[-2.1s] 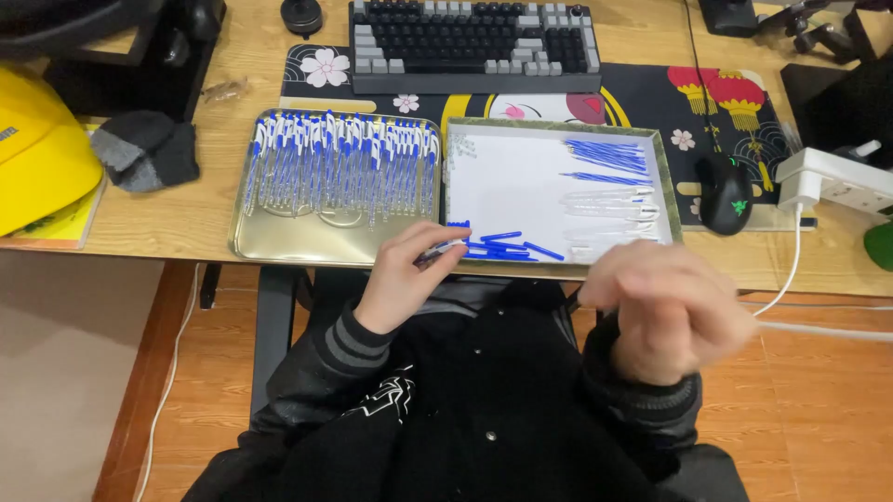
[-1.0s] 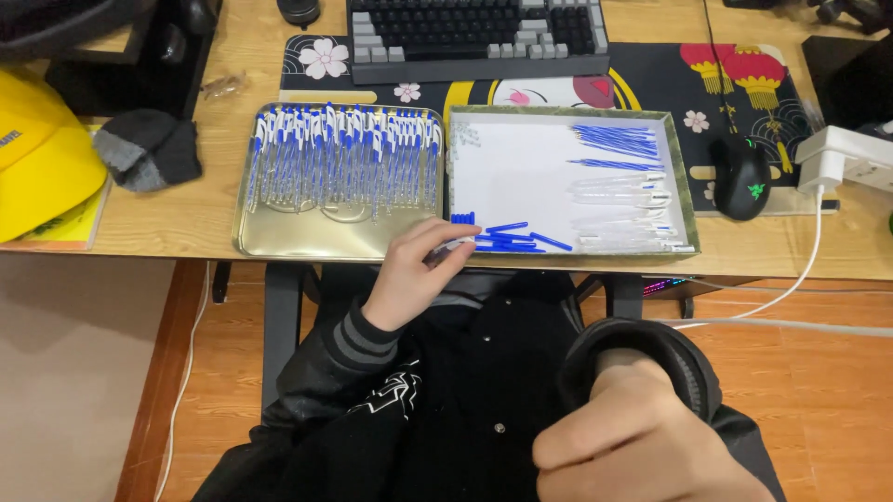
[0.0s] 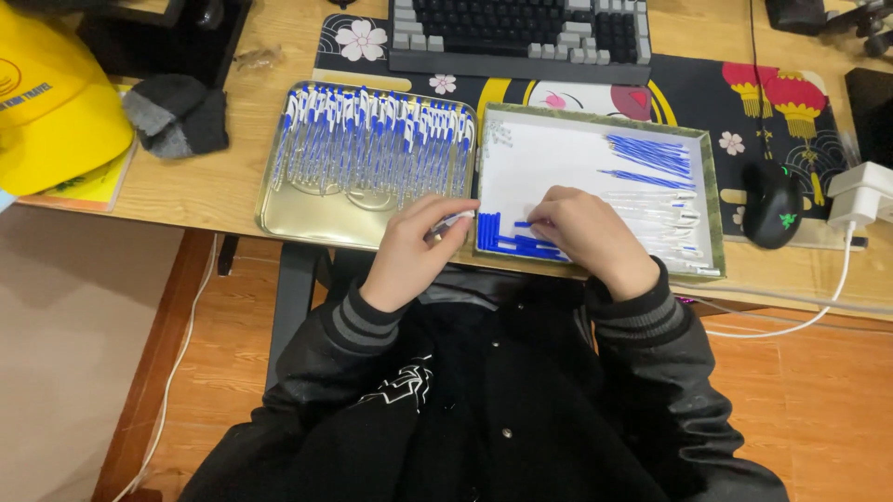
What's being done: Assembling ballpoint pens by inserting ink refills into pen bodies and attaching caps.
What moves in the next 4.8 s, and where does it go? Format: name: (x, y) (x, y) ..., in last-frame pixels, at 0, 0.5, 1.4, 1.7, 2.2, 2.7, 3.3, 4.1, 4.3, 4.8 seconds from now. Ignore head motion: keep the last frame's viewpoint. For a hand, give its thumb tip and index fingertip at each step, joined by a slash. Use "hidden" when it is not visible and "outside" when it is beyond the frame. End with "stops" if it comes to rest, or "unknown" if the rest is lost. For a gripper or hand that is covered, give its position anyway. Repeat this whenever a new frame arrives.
clear pen barrel with white clip: (448, 224) (458, 229) (485, 252) (482, 254) (483, 252) (480, 252) (487, 251) (490, 250) stops
blue pen plunger cap: (525, 223) (534, 205) (542, 241) (538, 247) (535, 244) (519, 242) (520, 242) (518, 241) (514, 240) (523, 237)
left hand: (464, 222)/(479, 204) (474, 228)/(491, 211) (506, 254)/(517, 240) (511, 255)/(517, 244) (508, 252)/(513, 239) (505, 249)/(510, 238) (506, 247)/(510, 240) (507, 246)/(513, 238) (507, 248)/(516, 235) (508, 252)/(516, 230)
right hand: (538, 229)/(533, 222) (534, 217)/(543, 209) (533, 241)/(534, 234) (522, 248)/(522, 242) (523, 246)/(523, 224) (533, 239)/(533, 230) (533, 239)/(533, 228) (525, 239)/(522, 225) (521, 238)/(519, 226) (513, 243)/(508, 232)

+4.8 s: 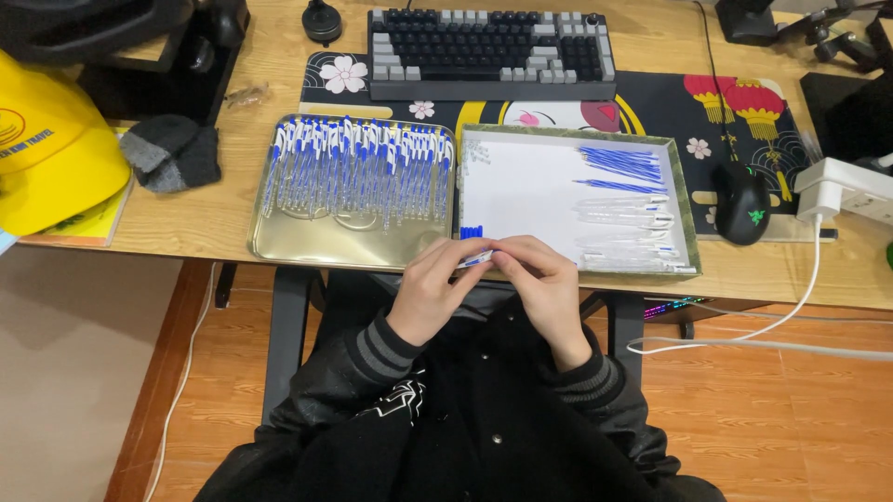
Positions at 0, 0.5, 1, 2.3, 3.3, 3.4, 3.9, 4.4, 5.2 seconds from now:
clear pen barrel with white clip: (474, 259) (481, 245) (469, 239) (475, 234) (472, 235) (458, 230) (275, 156) (275, 165) (275, 165)
blue pen plunger cap: (501, 247) (509, 244) (502, 236) (502, 231) (504, 229) (492, 219) hidden hidden hidden
left hand: (488, 262)/(493, 240) (476, 250)/(486, 233) (469, 245)/(472, 224) (467, 242)/(466, 226) (471, 244)/(467, 229) (455, 235)/(452, 220) (323, 190)/(300, 163) (353, 185)/(338, 170) (355, 185)/(360, 180)
right hand: (492, 254)/(487, 243) (518, 244)/(513, 233) (518, 251)/(512, 218) (520, 277)/(504, 293) (526, 253)/(514, 227) (535, 249)/(520, 229) (528, 250)/(512, 232) (603, 214)/(602, 204) (624, 217)/(624, 208)

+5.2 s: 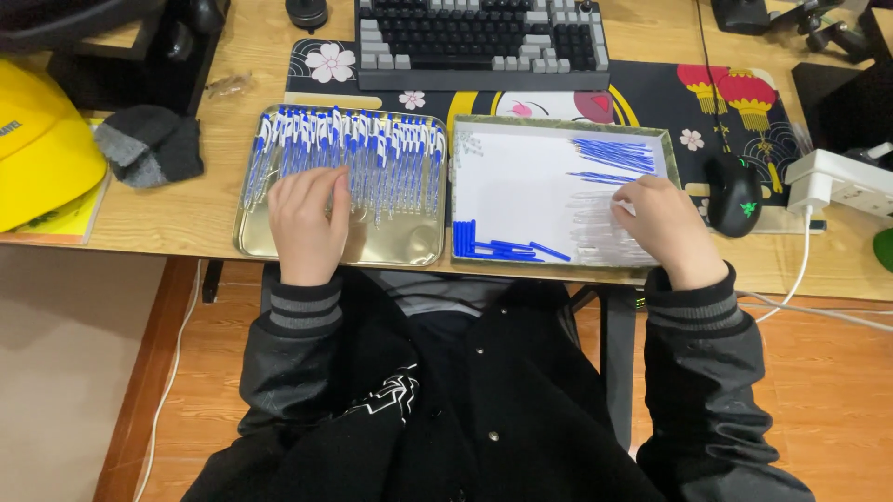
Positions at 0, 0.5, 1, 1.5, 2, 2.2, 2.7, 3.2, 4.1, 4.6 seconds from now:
clear pen barrel with white clip: (611, 199) (611, 199) (611, 199) (608, 206) (606, 203) (560, 198) (477, 241) (475, 234) (425, 198) (424, 199)
left hand: (343, 178)/(348, 173) (344, 178)/(350, 173) (343, 179)/(350, 173) (345, 180)/(351, 174) (349, 183)/(355, 176) (389, 198)/(395, 186) (460, 246)/(466, 227) (446, 236)/(450, 221) (409, 214)/(422, 194) (411, 215)/(421, 195)
right hand: (617, 209)/(616, 200) (615, 219)/(613, 207) (617, 220)/(613, 206) (617, 219)/(613, 206) (613, 212)/(611, 199) (573, 216)/(564, 199) (503, 249)/(490, 237) (498, 243)/(488, 228) (514, 191)/(509, 185) (460, 202)/(461, 193)

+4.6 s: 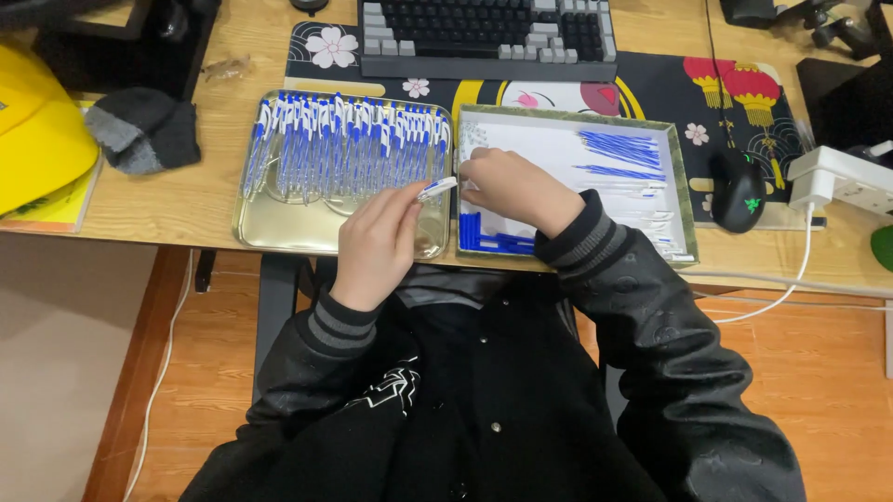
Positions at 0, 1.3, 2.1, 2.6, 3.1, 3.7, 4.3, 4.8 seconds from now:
clear pen barrel with white clip: (433, 190) (434, 189) (435, 190) (435, 190) (435, 190) (484, 239) (495, 246) (490, 245)
left hand: (417, 206)/(428, 186) (418, 207)/(429, 188) (418, 208)/(429, 188) (419, 208)/(430, 188) (420, 208)/(432, 188) (478, 246)/(486, 232) (492, 257)/(498, 237) (491, 254)/(498, 232)
right hand: (465, 194)/(466, 184) (476, 188)/(467, 177) (486, 190)/(470, 181) (489, 191)/(471, 182) (503, 185)/(501, 184) (515, 241)/(519, 230) (516, 241)/(521, 232) (516, 241)/(511, 236)

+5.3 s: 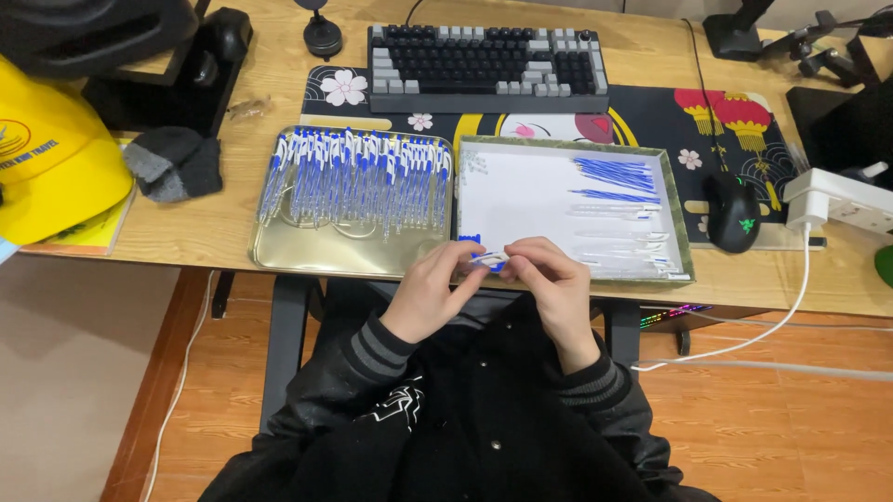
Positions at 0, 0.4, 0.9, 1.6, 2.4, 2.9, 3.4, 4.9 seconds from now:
clear pen barrel with white clip: (486, 259) (478, 255) (477, 249) (476, 251) (462, 249) (477, 282) (477, 287) (471, 258)
thin blue ink refill: hidden hidden hidden (610, 175) (585, 203) (593, 235) (577, 246) (494, 252)
left hand: (487, 271)/(490, 250) (480, 264)/(480, 247) (476, 260)/(474, 243) (475, 260)/(472, 245) (468, 254)/(480, 231) (494, 284)/(497, 274) (496, 288)/(507, 273) (478, 263)/(485, 245)
right hand: (513, 258)/(507, 248) (531, 246)/(526, 210) (633, 188)/(632, 180) (632, 185)/(636, 179) (595, 206)/(581, 185) (605, 231)/(599, 224) (578, 246)/(574, 235) (511, 256)/(507, 241)

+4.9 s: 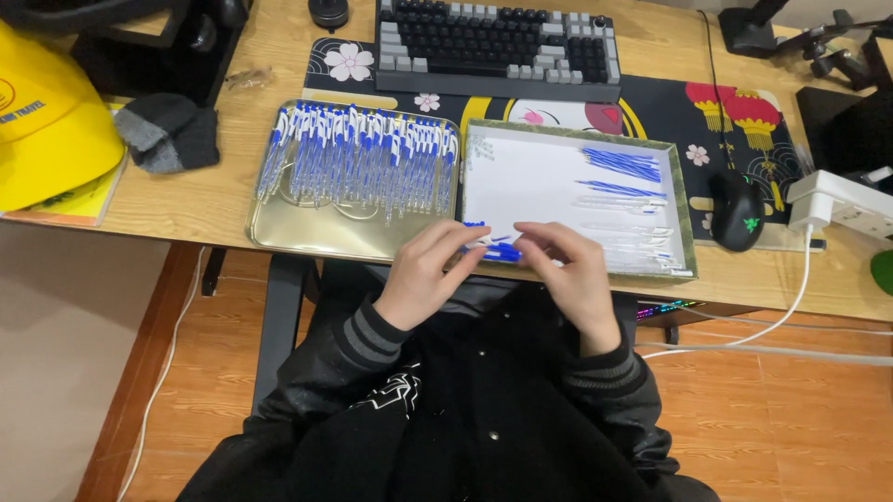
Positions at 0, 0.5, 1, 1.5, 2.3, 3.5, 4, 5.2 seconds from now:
clear pen barrel with white clip: (476, 244) (465, 232) (458, 234) (469, 240) (481, 252) (470, 261) (471, 257) (479, 254)
blue pen plunger cap: hidden (561, 256) (549, 239) (496, 254) (518, 250) (510, 251) stops
left hand: (482, 250)/(491, 232) (470, 238)/(477, 218) (470, 238)/(477, 220) (477, 246)/(483, 230) (487, 257)/(499, 242) (494, 262)/(490, 255) (491, 256)/(492, 247) (481, 258)/(493, 242)
right hand: (516, 244)/(513, 229) (550, 245)/(549, 239) (552, 246)/(557, 242) (505, 267)/(494, 246) (511, 252)/(525, 237) (499, 253)/(499, 241) (517, 245)/(515, 236) (502, 254)/(501, 248)

